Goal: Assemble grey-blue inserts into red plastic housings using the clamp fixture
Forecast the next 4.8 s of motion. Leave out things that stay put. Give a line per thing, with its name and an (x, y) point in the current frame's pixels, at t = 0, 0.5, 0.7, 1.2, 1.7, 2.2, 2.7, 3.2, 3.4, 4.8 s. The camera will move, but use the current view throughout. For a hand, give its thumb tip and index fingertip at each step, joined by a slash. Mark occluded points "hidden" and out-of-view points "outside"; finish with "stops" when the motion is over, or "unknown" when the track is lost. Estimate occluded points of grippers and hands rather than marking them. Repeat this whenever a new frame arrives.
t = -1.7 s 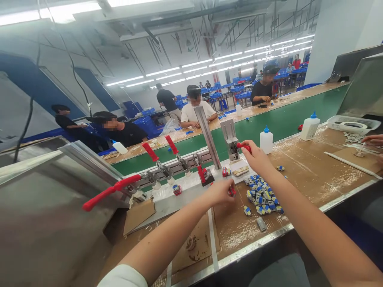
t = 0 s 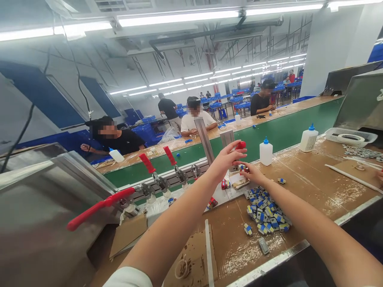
red-handled end toggle clamp lever: (241, 145) (241, 145) (241, 146) (241, 145) (241, 146) (246, 160) (241, 169) (241, 166) (241, 165) (241, 163)
red housing with insert: (242, 168) (245, 171) (244, 173) (240, 176) (238, 170) (238, 175) (236, 173) (231, 175) (231, 175) (235, 171)
left hand: (244, 155)/(242, 142) (244, 155)/(243, 141) (244, 156)/(244, 142) (244, 155)/(244, 143) (244, 155)/(244, 143) (247, 165)/(250, 159) (251, 190)/(253, 176) (233, 239)/(227, 232) (212, 217)/(209, 212) (239, 177)/(235, 174)
right hand: (241, 173)/(239, 164) (243, 179)/(240, 170) (242, 177)/(242, 174) (239, 179)/(242, 174) (235, 167)/(237, 172) (236, 168)/(236, 174) (237, 168)/(240, 173) unknown

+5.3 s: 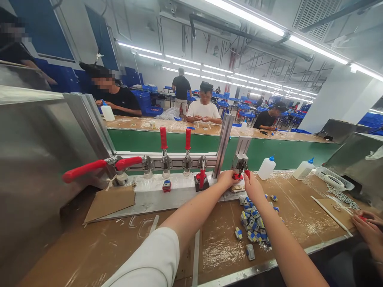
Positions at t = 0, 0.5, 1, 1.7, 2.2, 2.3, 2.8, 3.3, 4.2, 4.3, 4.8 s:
red housing with insert: hidden hidden (193, 207) (161, 189) (143, 197) stops
red housing with insert: hidden hidden (222, 185) (172, 188) (160, 194) stops
red plastic housing: outside outside outside outside outside outside outside outside (189, 211) (189, 212) (186, 217)
pair of red plastic housings: hidden hidden outside outside outside outside outside outside (145, 223) stops
thin glue applicator stick: hidden hidden (172, 257) (172, 257) (172, 257) hidden hidden hidden (174, 251) (173, 250) (182, 237)
left hand: (239, 183)/(236, 178) (234, 183)/(233, 179) (189, 215)/(194, 208) (161, 198)/(165, 182) outside outside outside (84, 279)/(99, 254) (188, 220)/(191, 207) (187, 222)/(189, 209) (185, 227)/(185, 214)
right hand: (245, 175)/(244, 177) (241, 178)/(245, 179) (221, 188)/(222, 184) (175, 193)/(169, 183) (150, 229)/(147, 225) (104, 276)/(103, 276) outside (107, 266)/(100, 263) (172, 252)/(183, 255) (173, 250)/(183, 254) (187, 228)/(196, 235)

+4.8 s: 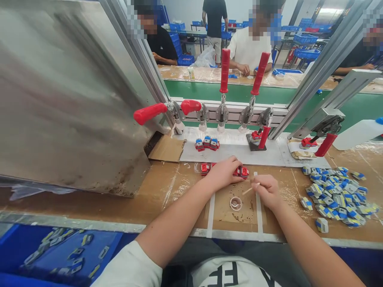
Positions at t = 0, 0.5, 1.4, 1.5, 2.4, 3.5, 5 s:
thin glue applicator stick: (248, 191) (250, 168) (240, 201) (241, 200) (250, 174) (247, 180) (246, 171)
left hand: (243, 180)/(241, 168) (243, 180)/(241, 169) (241, 179)/(241, 168) (241, 179)/(241, 168) (243, 178)/(241, 169) (231, 177)/(240, 167) (232, 178)/(240, 164)
right hand: (251, 183)/(262, 192) (254, 165)/(262, 176) (243, 200)/(255, 204) (243, 200)/(256, 203) (255, 171)/(263, 181) (249, 177)/(259, 188) (245, 172)/(253, 182)

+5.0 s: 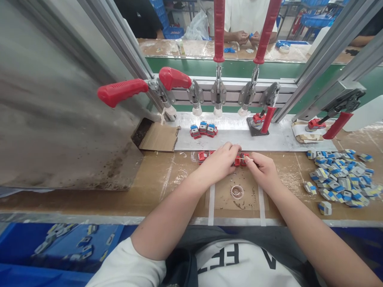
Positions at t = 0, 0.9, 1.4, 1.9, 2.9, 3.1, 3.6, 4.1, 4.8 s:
red plastic housing: (238, 160) (238, 161) (237, 161) (237, 161) (238, 161) (237, 161) (237, 161) (235, 161) (246, 147)
thin glue applicator stick: (247, 159) (246, 165) (250, 161) (250, 161) (253, 162) (251, 159) (244, 164) (245, 168) (238, 189)
left hand: (232, 166)/(240, 151) (232, 165)/(240, 154) (233, 167)/(238, 158) (233, 167)/(238, 158) (232, 167)/(237, 159) (232, 167)/(237, 159) (233, 167)/(237, 159) (232, 166)/(238, 157) (257, 158)/(248, 137)
right hand: (246, 159)/(255, 170) (246, 164)/(257, 173) (249, 161)/(260, 171) (249, 160)/(260, 171) (252, 164)/(264, 175) (250, 158)/(260, 170) (246, 162)/(257, 172) (249, 167)/(262, 176) (326, 199)/(325, 198)

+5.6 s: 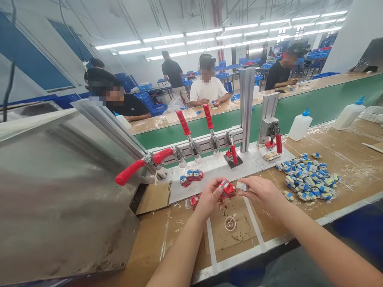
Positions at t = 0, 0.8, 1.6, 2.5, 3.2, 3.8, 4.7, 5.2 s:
short red toggle clamp lever: (233, 155) (233, 155) (234, 155) (238, 145) (235, 145) (235, 145) (238, 145) (237, 152)
red plastic housing: (227, 189) (225, 192) (224, 167) (232, 157) (227, 161) (226, 159) (232, 154) (230, 153)
grey-blue insert: (242, 187) (228, 190) hidden hidden hidden hidden hidden hidden
left hand: (223, 188)/(227, 184) (231, 189)/(225, 191) (234, 164)/(223, 156) (238, 161)/(232, 154) (232, 158)/(229, 157) (231, 163)/(227, 158) (235, 158)/(231, 153) (234, 157)/(230, 151)
right hand: (241, 192)/(237, 184) (239, 192)/(237, 196) (240, 159)/(238, 156) (238, 140)/(234, 141) (238, 167)/(233, 155) (234, 168)/(230, 153) (240, 134)/(236, 135) (234, 152)/(232, 142)

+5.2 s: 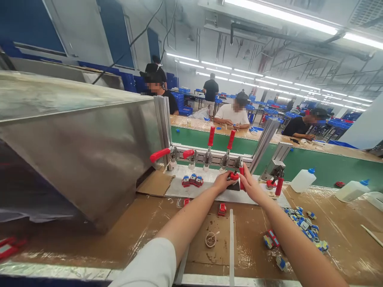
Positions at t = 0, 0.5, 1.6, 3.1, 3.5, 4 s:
red plastic housing: (222, 210) (222, 210) (222, 210) (224, 207) (242, 207) (261, 221)
grey-blue insert: hidden hidden hidden (305, 253) (286, 248) (297, 243)
left hand: (236, 181)/(235, 174) (233, 192)/(232, 174) (237, 180)/(235, 175) (226, 214)/(225, 205) (244, 216)/(246, 203) (270, 241)/(267, 222)
right hand: (239, 176)/(240, 167) (240, 177)/(242, 167) (238, 175)/(236, 177) (297, 251)/(295, 244) (287, 250)/(284, 243) (296, 251)/(291, 240)

